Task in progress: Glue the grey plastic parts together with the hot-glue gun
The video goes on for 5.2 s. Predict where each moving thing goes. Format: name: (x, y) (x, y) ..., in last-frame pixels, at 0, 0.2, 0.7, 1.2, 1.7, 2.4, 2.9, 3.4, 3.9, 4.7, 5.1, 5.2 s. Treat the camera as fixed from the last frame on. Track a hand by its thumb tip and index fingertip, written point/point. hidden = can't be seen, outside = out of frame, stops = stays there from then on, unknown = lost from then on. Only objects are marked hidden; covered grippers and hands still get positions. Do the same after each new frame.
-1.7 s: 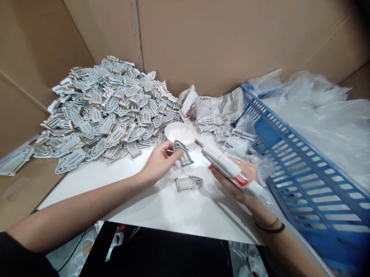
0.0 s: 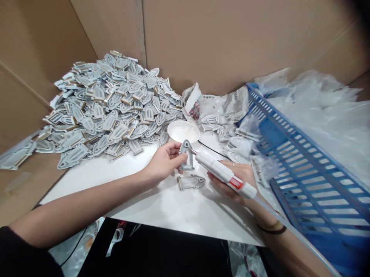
white hot-glue gun: (224, 172) (224, 173) (223, 174) (225, 174) (224, 175) (227, 174) (228, 166) (226, 166) (227, 164) (242, 155) stops
grey pointed plastic part: (187, 155) (186, 156) (186, 155) (187, 156) (187, 156) (187, 153) (180, 141) (120, 80) hidden hidden hidden hidden
left hand: (189, 155)/(188, 152) (189, 155)/(190, 152) (190, 155)/(188, 151) (191, 156)/(188, 151) (191, 156)/(190, 152) (192, 155)/(189, 150) (186, 142)/(181, 140) (119, 84)/(122, 80) (109, 73)/(113, 72) (179, 135)/(183, 137) (180, 128)/(184, 131) (181, 129)/(183, 132)
right hand: (211, 175)/(217, 185) (211, 175)/(217, 185) (210, 175)/(217, 185) (213, 177)/(219, 187) (213, 178)/(220, 187) (214, 174)/(215, 182) (219, 166)/(226, 180) (221, 168)/(227, 180) (222, 167)/(227, 178) (232, 156)/(240, 171) (233, 157)/(244, 173) (233, 157)/(243, 173)

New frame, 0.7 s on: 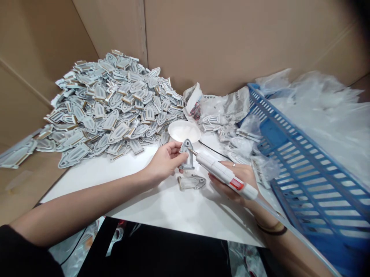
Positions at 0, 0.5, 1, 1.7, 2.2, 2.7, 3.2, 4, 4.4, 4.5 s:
white hot-glue gun: (224, 174) (226, 174) (225, 175) (228, 174) (230, 166) (228, 166) (228, 164) (244, 156) stops
grey pointed plastic part: (187, 155) (188, 156) (188, 155) (189, 153) (181, 141) (122, 79) hidden hidden hidden hidden
left hand: (191, 155)/(189, 151) (192, 156)/(189, 151) (192, 156)/(192, 152) (193, 155)/(190, 150) (187, 142)/(182, 140) (120, 83)/(123, 79) (110, 73)/(115, 71) (180, 135)/(184, 137) (181, 128)/(185, 131) (182, 129)/(184, 131)
right hand: (211, 176)/(218, 185) (214, 177)/(220, 187) (214, 178)/(221, 187) (215, 174)/(216, 183) (220, 166)/(227, 180) (222, 168)/(228, 180) (223, 167)/(229, 178) (233, 156)/(241, 172) (234, 157)/(245, 174) (234, 157)/(245, 173)

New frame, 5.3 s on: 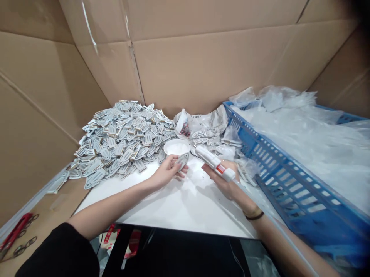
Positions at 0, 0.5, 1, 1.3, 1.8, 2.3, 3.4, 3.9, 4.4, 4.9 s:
white hot-glue gun: (214, 162) (202, 173) (202, 173) (203, 172) (206, 170) (213, 164) (201, 170) (205, 170) stops
grey pointed plastic part: (182, 162) (177, 159) (177, 160) (177, 160) (177, 159) (177, 158) (177, 165) (177, 166) stops
left hand: (186, 163)/(182, 162) (183, 163)/(182, 163) (185, 166)/(183, 165) (183, 164)/(182, 163) (182, 162)/(181, 165) (178, 159)/(175, 162) (179, 163)/(179, 163) (180, 164)/(180, 164) stops
right hand: (204, 166)/(215, 176) (197, 177)/(204, 184) (198, 178)/(206, 186) (197, 176)/(206, 184) (198, 171)/(209, 182) (203, 167)/(215, 178) (193, 176)/(198, 182) (197, 174)/(205, 183) unknown

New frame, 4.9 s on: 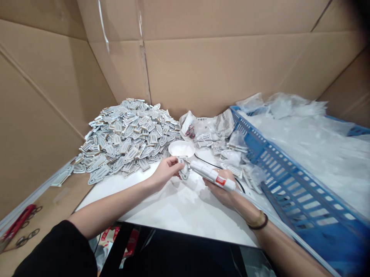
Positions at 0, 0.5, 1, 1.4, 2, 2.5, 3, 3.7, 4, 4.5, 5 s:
white hot-glue gun: (212, 175) (212, 174) (213, 173) (215, 172) (215, 172) (229, 161) (254, 153) (237, 154) (221, 160) (226, 158) (225, 157)
grey pointed plastic part: (184, 169) (183, 167) (184, 166) (181, 167) (131, 143) hidden hidden hidden hidden hidden hidden
clear plastic bag: hidden hidden hidden hidden hidden hidden (230, 162) (209, 161) (198, 165) (195, 163) (198, 179)
grey pointed plastic part: hidden hidden hidden hidden hidden hidden hidden (207, 170) (197, 175) (192, 174) hidden
left hand: (187, 166)/(185, 167) (186, 164)/(186, 164) (186, 163)/(186, 164) (183, 166)/(183, 166) (136, 144)/(131, 141) (131, 131)/(129, 131) (224, 159)/(229, 158) (211, 159)/(209, 161) (194, 158)/(195, 167) (182, 151)/(179, 164) (193, 168)/(181, 176)
right hand: (205, 178)/(211, 188) (204, 176)/(211, 185) (205, 175)/(212, 186) (206, 174)/(214, 184) (207, 174)/(216, 185) (217, 162)/(222, 172) (239, 151)/(234, 160) (221, 156)/(218, 155) (207, 167)/(209, 170) (213, 164)/(213, 168) (213, 164)/(212, 164)

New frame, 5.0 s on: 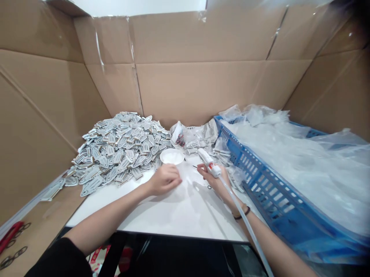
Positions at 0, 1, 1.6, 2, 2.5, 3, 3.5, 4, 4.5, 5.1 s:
white hot-glue gun: (209, 162) (203, 162) (198, 164) (202, 163) (209, 161) (206, 163) stops
clear plastic bag: (186, 183) (181, 173) (284, 153) (315, 120) hidden hidden hidden hidden hidden hidden
grey pointed plastic part: hidden hidden (179, 177) (179, 177) (175, 178) (170, 179) (174, 185) stops
left hand: (180, 173)/(171, 181) (179, 152)/(167, 162) (303, 127)/(298, 122) (259, 102)/(260, 97) (185, 182)/(183, 176) (171, 181)/(173, 179) (174, 173)/(171, 173) (178, 159)/(176, 161) (177, 154)/(174, 154) (174, 153)/(171, 154)
right hand: (199, 168)/(199, 169) (200, 169)/(203, 175) (198, 172)/(198, 174) (202, 171)/(204, 176) (203, 165)/(206, 174) (201, 167)/(204, 177) (200, 169)/(203, 177) (202, 167)/(205, 175) stops

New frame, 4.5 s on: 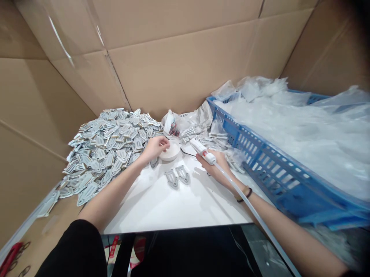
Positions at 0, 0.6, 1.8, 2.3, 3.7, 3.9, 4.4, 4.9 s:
left hand: (171, 146)/(169, 146) (168, 146)/(165, 147) (171, 179)/(176, 175) (171, 162)/(172, 162) (166, 141)/(165, 145) (166, 144)/(168, 146) (181, 167)/(183, 166) (179, 172)/(189, 168)

